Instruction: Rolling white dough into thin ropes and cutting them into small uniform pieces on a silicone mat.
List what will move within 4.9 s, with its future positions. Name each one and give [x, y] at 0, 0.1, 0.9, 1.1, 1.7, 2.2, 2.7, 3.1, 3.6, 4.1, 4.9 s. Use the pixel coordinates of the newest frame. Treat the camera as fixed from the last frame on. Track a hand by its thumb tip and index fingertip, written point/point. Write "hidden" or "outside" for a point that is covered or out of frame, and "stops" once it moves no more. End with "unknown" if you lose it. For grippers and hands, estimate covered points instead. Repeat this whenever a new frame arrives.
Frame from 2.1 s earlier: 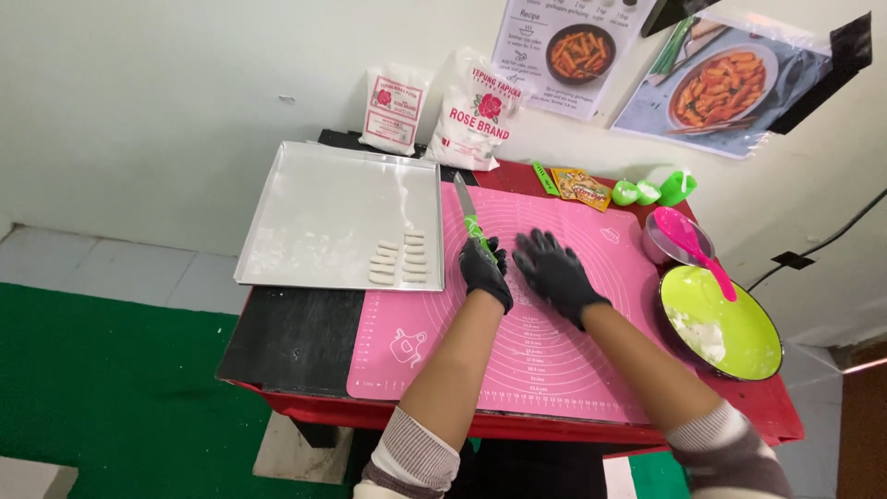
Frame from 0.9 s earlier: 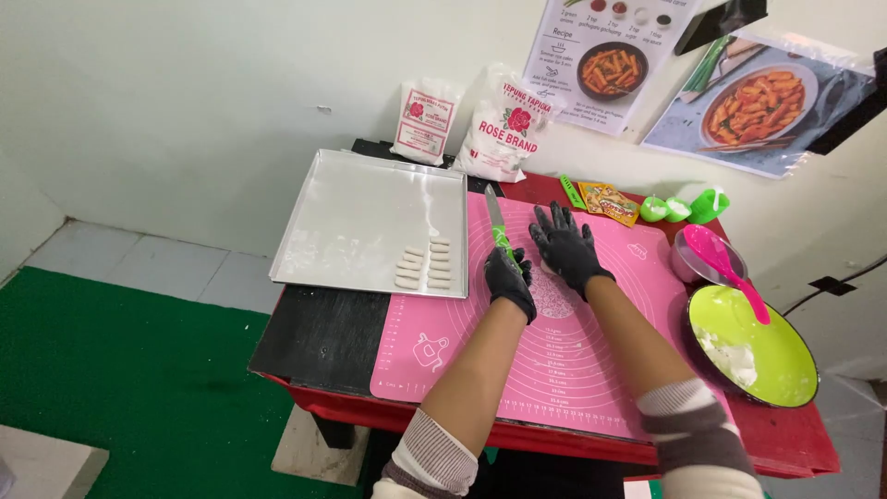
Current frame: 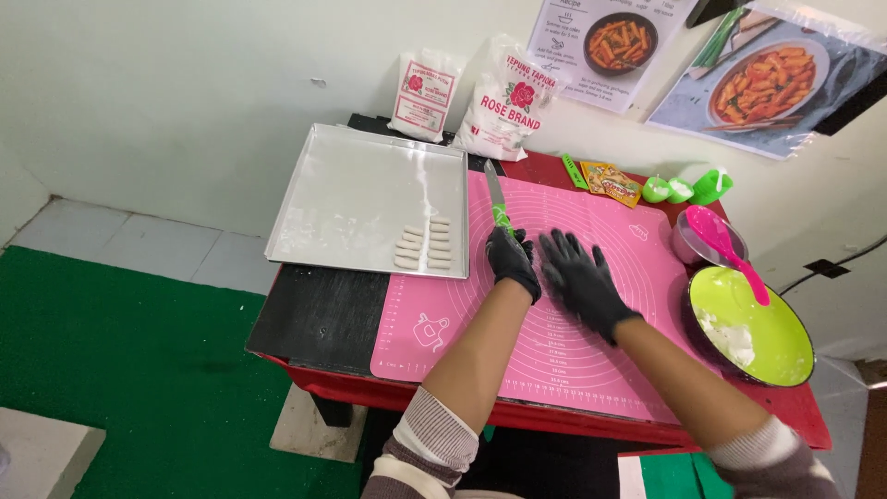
knife with green handle: [500, 211] [499, 209] [500, 211] [500, 213] [496, 211] [494, 211] [490, 212] [490, 212] [487, 209] [483, 211] [475, 208]
white dough rope: hidden hidden hidden [562, 299] hidden hidden hidden hidden hidden hidden [560, 260]
left hand: [499, 223]/[518, 226] [499, 221]/[519, 226] [498, 222]/[521, 228] [498, 225]/[517, 231] [495, 221]/[513, 226] [495, 222]/[518, 227] [489, 226]/[508, 229] [494, 221]/[510, 227] [488, 220]/[510, 223] [482, 222]/[498, 226] [479, 217]/[493, 218]
right hand: [545, 267]/[540, 234] [535, 243]/[536, 215] [540, 269]/[533, 238] [555, 328]/[550, 274] [527, 231]/[521, 208] [526, 231]/[516, 201] [560, 332]/[545, 292] [530, 260]/[518, 229] [513, 205]/[518, 185] [530, 315]/[533, 264] [515, 233]/[519, 202]

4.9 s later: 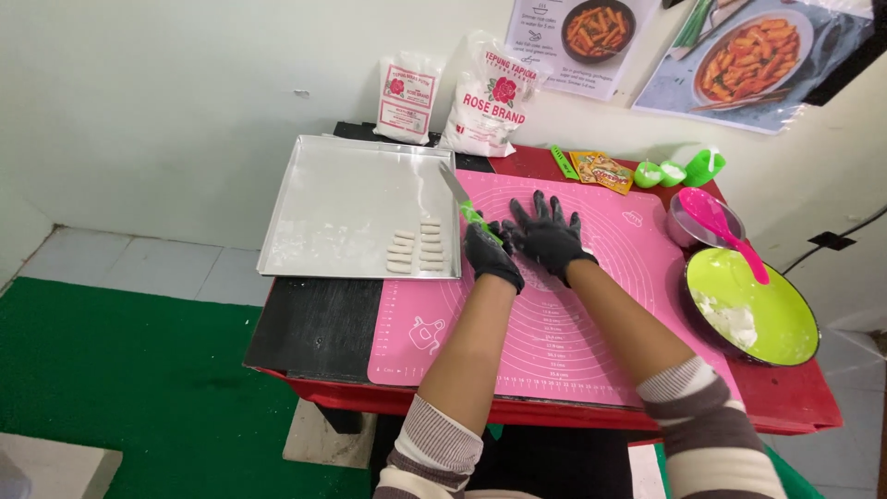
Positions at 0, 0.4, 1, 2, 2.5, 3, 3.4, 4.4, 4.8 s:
white dough rope: [557, 254] [553, 247] [563, 294] [550, 240] [559, 269] [567, 284] [555, 250] [564, 286] [566, 275]
right hand: [510, 231]/[512, 199] [506, 215]/[508, 192] [539, 345]/[540, 286] [508, 213]/[513, 190] [522, 287]/[520, 244] [526, 339]/[527, 280] [511, 246]/[507, 212] [532, 345]/[529, 289] [523, 314]/[521, 262]

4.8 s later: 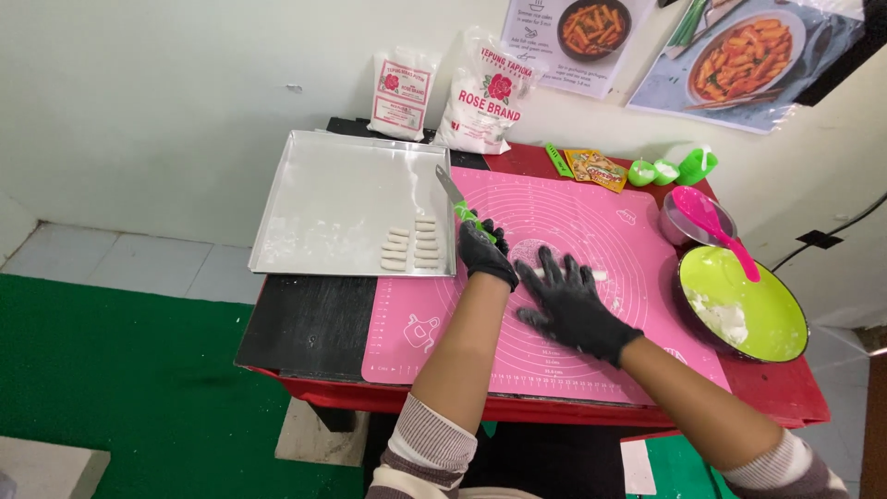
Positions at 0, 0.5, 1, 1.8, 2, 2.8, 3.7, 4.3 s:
knife with green handle: [462, 209] [466, 203] [582, 217] [571, 264] [570, 264] [570, 268] [563, 268] [560, 262]
white dough rope: [563, 274] [536, 239] [545, 238] stops
left hand: [468, 217]/[478, 214] [475, 214]/[485, 212] [587, 237]/[575, 228] [496, 222]/[497, 203] [508, 228]/[509, 212] [517, 248]/[498, 226] [515, 235]/[500, 238] [494, 217]/[496, 202]
right hand: [520, 314]/[518, 261] [522, 204]/[510, 182] [568, 226]/[572, 224] [564, 287]/[577, 292] [565, 285]/[575, 293] [563, 288]/[575, 292] [558, 288]/[567, 287] [557, 289]/[563, 280]

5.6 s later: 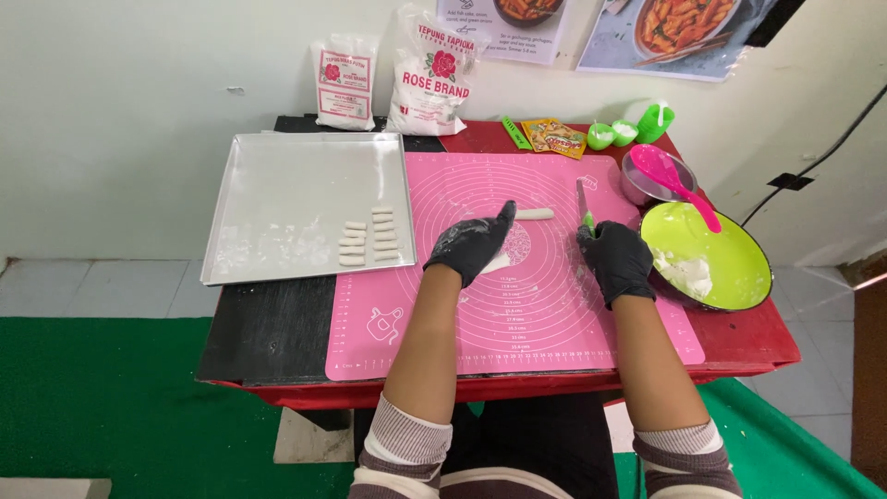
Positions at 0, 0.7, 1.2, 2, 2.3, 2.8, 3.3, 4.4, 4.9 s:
knife with green handle: [588, 222] [573, 218] [553, 210] [516, 196] stops
white dough rope: [534, 213] [534, 213] [491, 215] hidden hidden hidden hidden hidden hidden
short thick white dough piece: [488, 265] [485, 289] stops
left hand: [517, 203]/[507, 223] [480, 179]/[496, 183] [477, 181]/[490, 174] [487, 182]/[495, 177] [484, 181]/[496, 180] [480, 181]/[482, 185] [474, 179]/[491, 171] [479, 188]/[475, 175] [468, 170]/[499, 191]
right hand: [580, 232]/[594, 239] [579, 217]/[587, 216] [508, 219]/[499, 190] [516, 257]/[511, 212] [520, 270]/[515, 224] [500, 194]/[482, 171] [504, 250]/[502, 204] [485, 215]/[485, 183] [510, 267]/[503, 220]

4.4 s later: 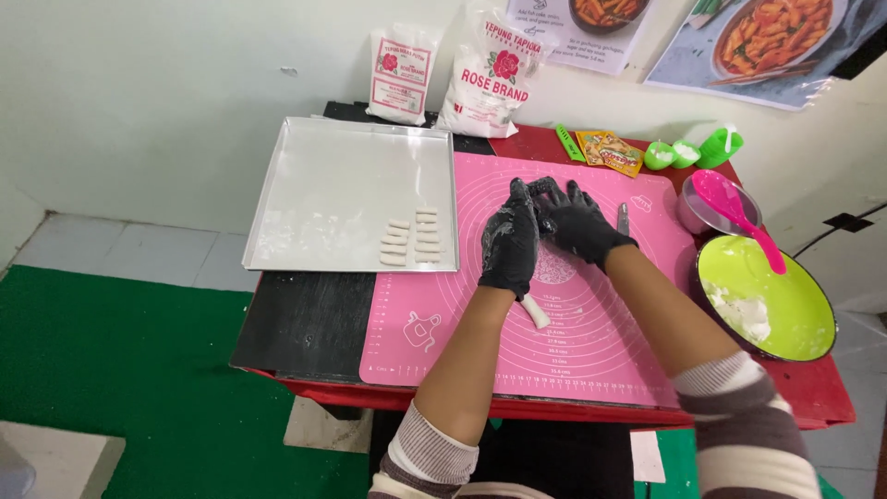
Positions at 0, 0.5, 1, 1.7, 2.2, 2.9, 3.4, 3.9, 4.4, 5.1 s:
left hand: [535, 204]/[529, 189] [532, 188]/[561, 212] [532, 206]/[528, 212] [529, 190]/[562, 219] [539, 205]/[543, 215] [534, 206]/[539, 207] [535, 199]/[548, 208] [543, 208]/[536, 208] [531, 198]/[560, 194] [543, 200]/[540, 208]
right hand: [531, 229]/[533, 196] [554, 288]/[552, 239] [524, 212]/[516, 179] [561, 289]/[558, 239] [536, 222]/[522, 192] [549, 274]/[548, 226] [556, 250]/[546, 216] [518, 203]/[511, 169] [581, 246]/[564, 216] [526, 206]/[517, 170]

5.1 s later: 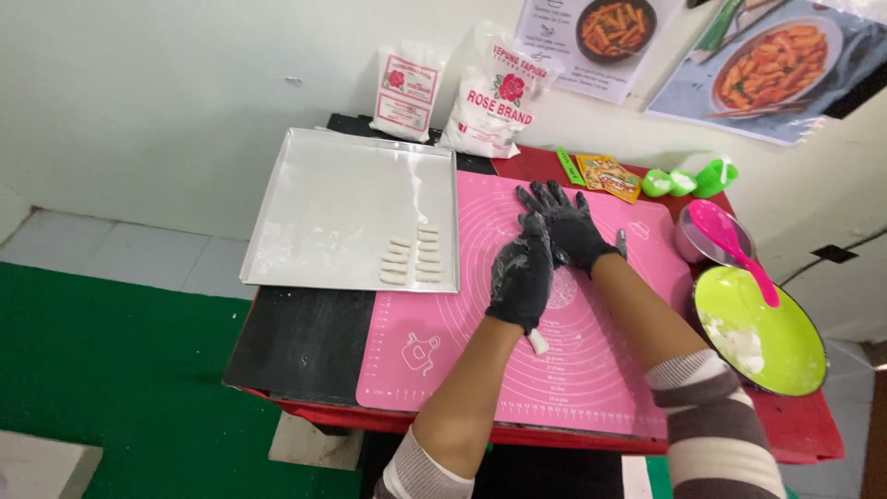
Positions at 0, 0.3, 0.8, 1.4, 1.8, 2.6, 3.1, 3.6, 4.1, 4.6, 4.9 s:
white dough rope: hidden hidden hidden [566, 242] hidden hidden hidden hidden [575, 242] [588, 240] [584, 241]
left hand: [544, 224]/[540, 232] [545, 229]/[541, 232] [549, 235]/[536, 224] [534, 224]/[530, 197] [536, 229]/[542, 214] [538, 228]/[558, 244] [534, 222]/[561, 250] [543, 222]/[573, 251] stops
right hand: [525, 226]/[517, 191] [513, 201]/[509, 173] [559, 271]/[549, 237] [523, 180]/[516, 162] [528, 228]/[520, 192] [530, 227]/[522, 193] [530, 233]/[520, 195] [554, 268]/[545, 228] [524, 199]/[515, 176] [584, 194]/[573, 178] [534, 202]/[544, 167]

